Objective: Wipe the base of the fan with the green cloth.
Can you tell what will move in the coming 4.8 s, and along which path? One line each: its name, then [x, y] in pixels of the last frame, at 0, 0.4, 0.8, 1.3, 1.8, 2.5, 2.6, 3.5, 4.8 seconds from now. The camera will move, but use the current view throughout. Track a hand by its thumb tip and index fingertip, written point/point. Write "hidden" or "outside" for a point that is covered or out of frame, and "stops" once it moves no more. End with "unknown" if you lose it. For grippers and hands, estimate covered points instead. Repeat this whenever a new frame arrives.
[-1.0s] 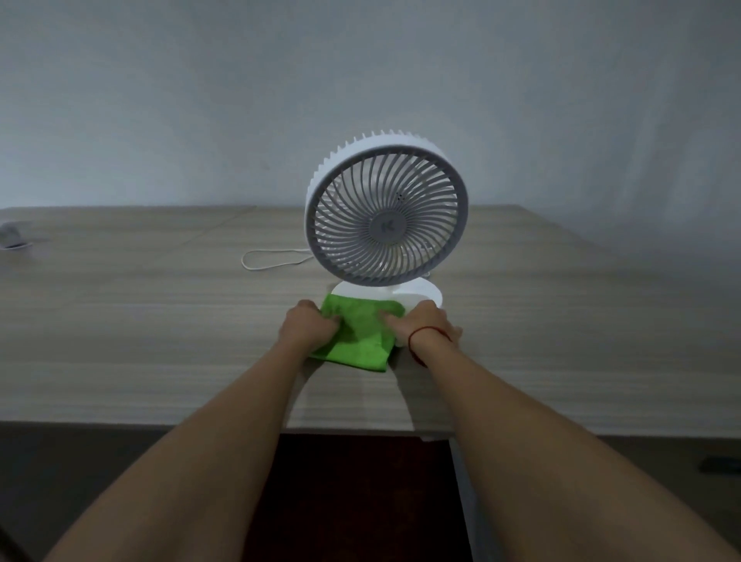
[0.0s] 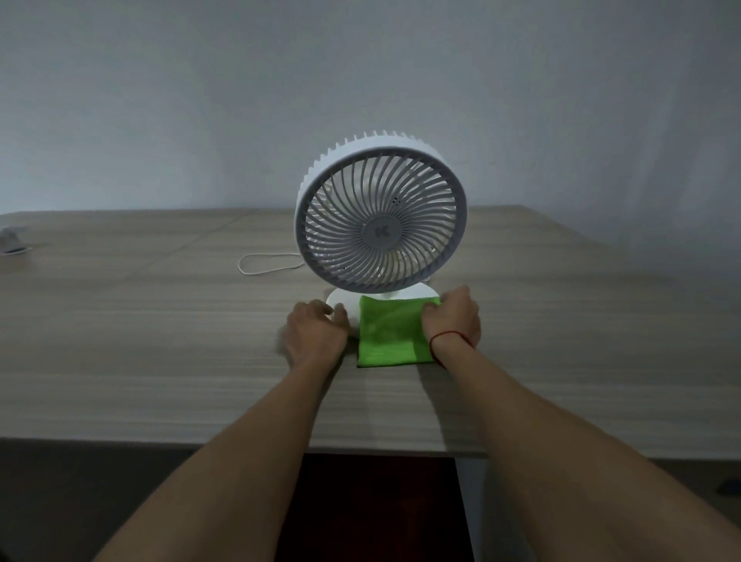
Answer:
green cloth: [398, 331] [408, 329] [421, 319] [423, 314] [419, 328] [428, 313] [424, 313] [400, 333] [366, 328]
left hand: [340, 302]/[328, 311] [351, 308]/[332, 304] [350, 307]/[333, 303] [351, 308]/[331, 304] [350, 311]/[335, 301] [354, 313]/[342, 311] [354, 313]/[342, 318] [375, 305]/[349, 338] [397, 318]/[391, 308]
right hand: [435, 301]/[448, 300] [373, 318]/[387, 303] [393, 308]/[399, 301] [403, 299]/[408, 298] [384, 316]/[399, 306] [419, 294]/[422, 299] [408, 301]/[417, 301] [438, 312]/[451, 316] [420, 316]/[424, 310]

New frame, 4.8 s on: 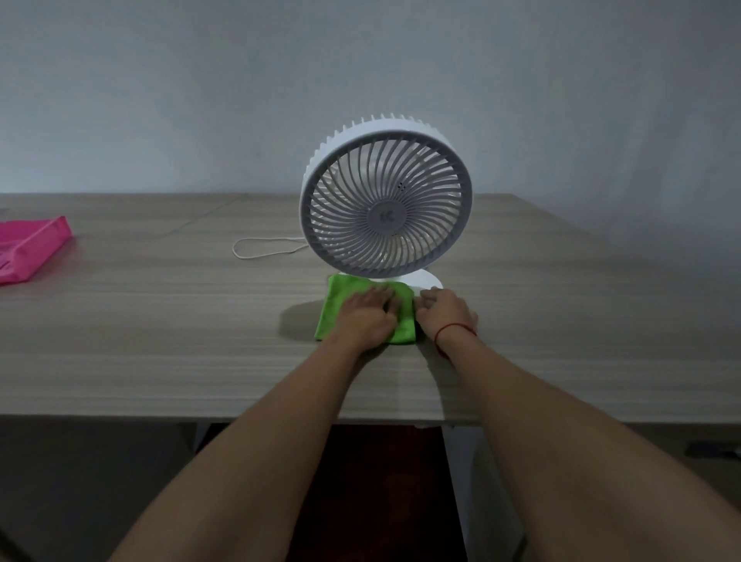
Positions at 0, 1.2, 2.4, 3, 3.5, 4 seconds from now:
green cloth: [365, 309] [335, 297] [331, 315] [328, 322] [291, 328] [225, 347]
left hand: [395, 300]/[389, 290] [365, 285]/[356, 278] [363, 321]/[350, 298] [309, 314]/[284, 308] [262, 307]/[252, 307] [184, 329]/[163, 321]
right hand: [418, 297]/[421, 292] [425, 293]/[424, 296] [395, 292]/[431, 298] [343, 304]/[370, 303] [305, 318]/[315, 318] [254, 326]/[279, 317]

